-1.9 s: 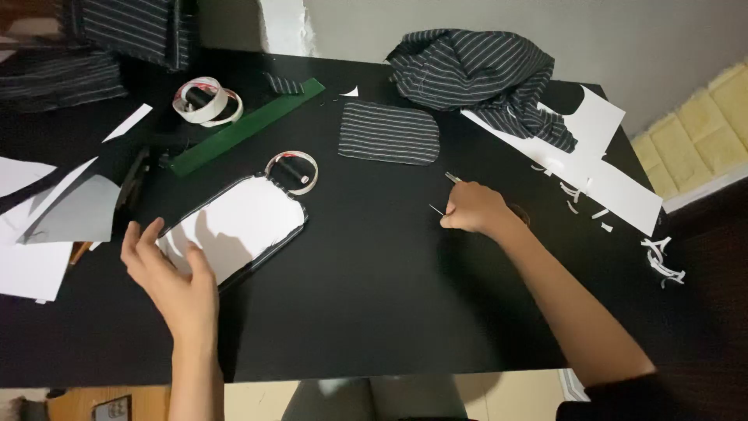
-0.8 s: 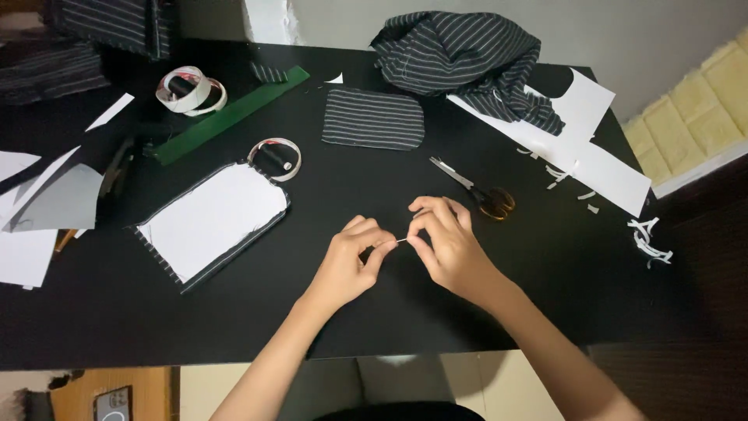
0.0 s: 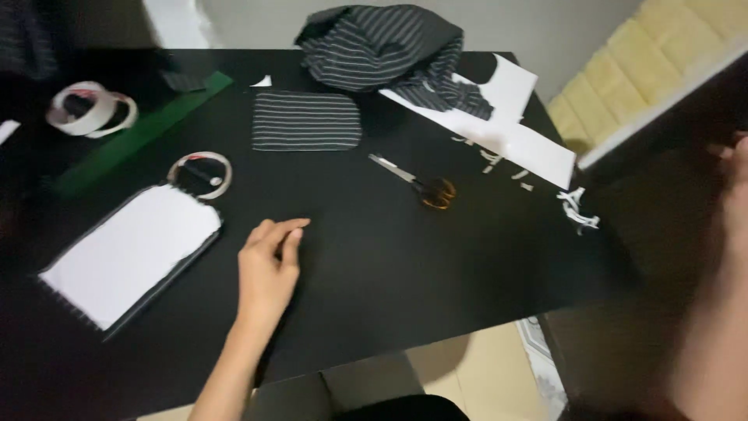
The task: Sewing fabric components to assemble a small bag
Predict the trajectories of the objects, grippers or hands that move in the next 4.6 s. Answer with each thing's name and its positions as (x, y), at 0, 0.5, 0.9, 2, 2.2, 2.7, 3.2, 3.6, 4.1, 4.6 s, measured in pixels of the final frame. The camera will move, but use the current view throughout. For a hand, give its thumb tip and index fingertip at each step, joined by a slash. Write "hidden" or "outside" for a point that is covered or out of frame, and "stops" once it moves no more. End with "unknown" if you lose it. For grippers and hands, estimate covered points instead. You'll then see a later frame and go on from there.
sewing needle: (309, 221) (312, 221) (316, 223) (109, 146) (141, 167) (138, 153) (183, 166) (200, 178) (161, 167) (136, 165)
black thread spool: (201, 174) (201, 174) (201, 174) (201, 174) (201, 174) (192, 149) (214, 145) (215, 153) (188, 153) (164, 113)
left hand: (296, 231)/(308, 223) (303, 231)/(314, 222) (307, 233)/(317, 224) (119, 159)/(121, 160) (137, 164)/(129, 170) (137, 161)/(138, 160) (188, 169)/(178, 157) (202, 176)/(199, 173) (168, 168)/(166, 168) (142, 167)/(143, 170)
right hand: (737, 144)/(717, 150) (681, 227)/(678, 230) (683, 251)/(704, 235) (552, 173)/(551, 171) (355, 158)/(356, 156) (205, 165)/(209, 159) (223, 155)/(211, 158) (219, 165)/(214, 160) (211, 182)/(205, 155) (197, 123)/(171, 100)

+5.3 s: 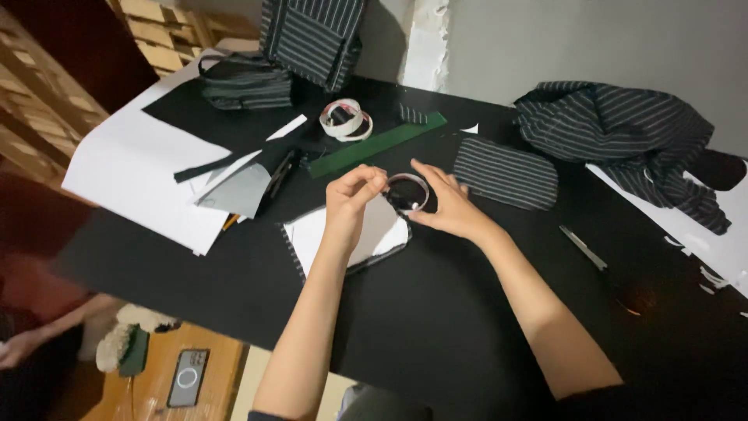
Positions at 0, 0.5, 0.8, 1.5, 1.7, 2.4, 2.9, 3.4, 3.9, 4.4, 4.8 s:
sewing needle: (385, 177) (383, 181) (381, 190) (476, 231) (493, 235) (502, 243) (521, 225) (644, 149) (672, 161) (682, 172) (701, 183)
strand of black thread: hidden hidden hidden (479, 232) (494, 241) (523, 240) (542, 223) (628, 154) (624, 170) (695, 173) (678, 194)
left hand: (384, 177)/(386, 181) (387, 184)/(385, 183) (388, 194)/(382, 192) (472, 240)/(469, 238) (486, 242)/(487, 241) (507, 258)/(507, 251) (520, 232)/(525, 234) (637, 152)/(651, 147) (659, 153)/(657, 162) (670, 168)/(682, 165) (692, 186)/(699, 184)
right hand: (409, 219)/(412, 161) (408, 216)/(423, 168) (408, 215)/(424, 168) (487, 247)/(477, 215) (490, 252)/(490, 225) (527, 246)/(523, 239) (549, 224)/(543, 218) (638, 160)/(625, 162) (629, 174)/(621, 181) (721, 166)/(698, 177) (695, 188)/(683, 191)

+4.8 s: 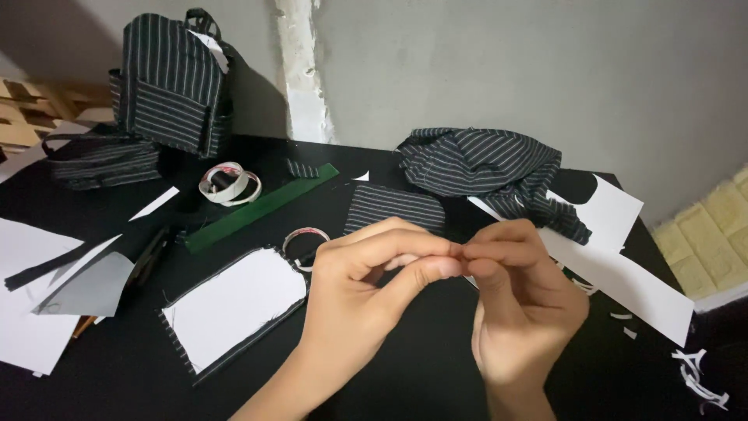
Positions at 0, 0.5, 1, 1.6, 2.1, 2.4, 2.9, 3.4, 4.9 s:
sewing needle: (460, 257) (436, 255) (428, 239) (449, 249) (450, 250) (452, 250) (451, 251) (445, 244) (340, 304)
strand of black thread: (464, 258) (441, 257) (431, 244) (450, 250) (451, 251) (452, 252) (452, 253) (445, 244) (352, 290)
left hand: (454, 260)/(459, 258) (400, 254)/(435, 258) (424, 237)/(425, 238) (440, 248)/(445, 245) (440, 248)/(449, 245) (438, 248)/(449, 245) (432, 248)/(448, 246) (425, 244)/(442, 246) (341, 309)/(340, 295)
right hand: (473, 253)/(469, 254) (436, 262)/(432, 272) (433, 254)/(434, 246) (449, 252)/(457, 260) (445, 257)/(453, 268) (447, 256)/(455, 267) (448, 257)/(457, 261) (446, 247)/(451, 240) (355, 290)/(349, 287)

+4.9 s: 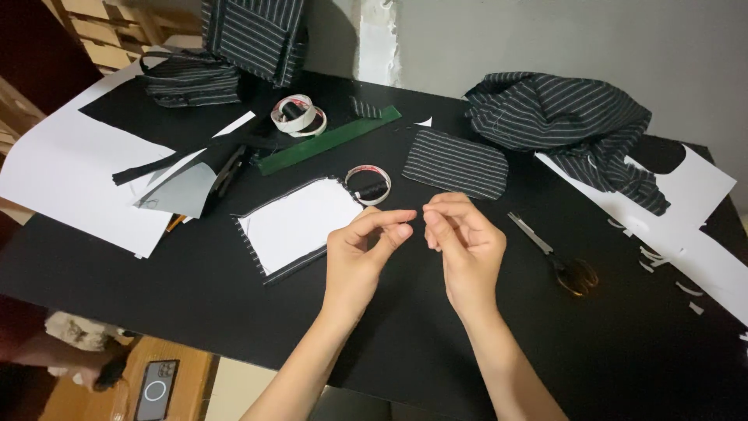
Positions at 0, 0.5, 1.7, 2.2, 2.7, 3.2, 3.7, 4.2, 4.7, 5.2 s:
sewing needle: (413, 221) (434, 203) (580, 147) (584, 150) (587, 148) (558, 149) (333, 203) (314, 253) (239, 285) (141, 311)
strand of black thread: (424, 210) (438, 216) (578, 152) (581, 154) (579, 155) (560, 148) (345, 205) (327, 227) (305, 233) (283, 235)
left hand: (413, 226)/(413, 213) (435, 211)/(436, 213) (580, 157)/(592, 146) (583, 158)/(594, 154) (577, 152)/(592, 157) (542, 149)/(564, 143) (333, 206)/(336, 204) (318, 257)/(316, 267) (256, 269)/(257, 286) (139, 326)/(135, 330)
right hand: (427, 211)/(422, 208) (439, 221)/(443, 208) (579, 157)/(592, 159) (577, 158)/(592, 159) (575, 160)/(593, 151) (587, 137)/(582, 148) (407, 176)/(407, 141) (349, 200)/(345, 195) (354, 195)/(351, 194) (357, 200)/(357, 180)

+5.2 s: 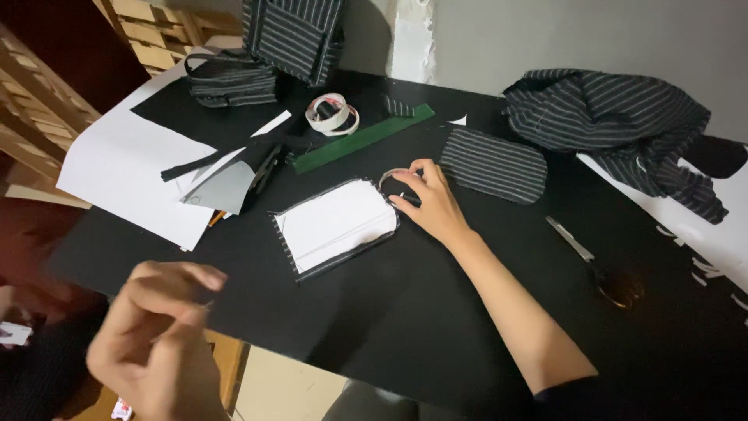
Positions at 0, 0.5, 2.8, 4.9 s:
scissors with amber handles: (596, 263) (596, 263) (456, 252) (428, 233)
sewing needle: (207, 306) (104, 351) hidden hidden
left hand: (205, 320)/(202, 323) (84, 363)/(99, 369) outside unknown
right hand: (394, 199)/(394, 179) (391, 193)/(391, 181) (468, 250)/(492, 293) (439, 206)/(440, 259)

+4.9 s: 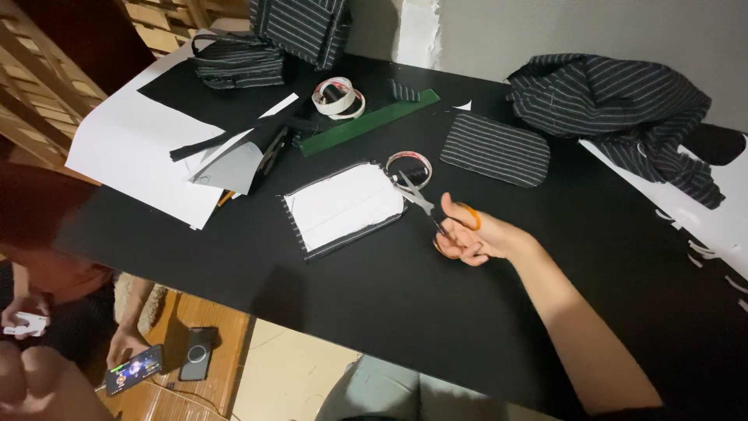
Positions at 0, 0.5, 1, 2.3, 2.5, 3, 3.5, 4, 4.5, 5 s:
scissors with amber handles: (436, 216) (416, 204) (572, 231) (591, 229) stops
sewing needle: hidden hidden hidden hidden hidden hidden hidden (157, 285) (283, 235) (357, 205)
strand of black thread: hidden hidden hidden (340, 231) (340, 238) (330, 237) (339, 229) (347, 221) (356, 214) (525, 207)
right hand: (446, 191)/(446, 244) (412, 192)/(425, 227) (566, 259)/(594, 241) (400, 230)/(400, 233) (379, 234)/(375, 233) (364, 218)/(365, 222) (417, 260)/(409, 265) (450, 227)/(446, 234) (542, 206)/(524, 210) (530, 218)/(528, 228)

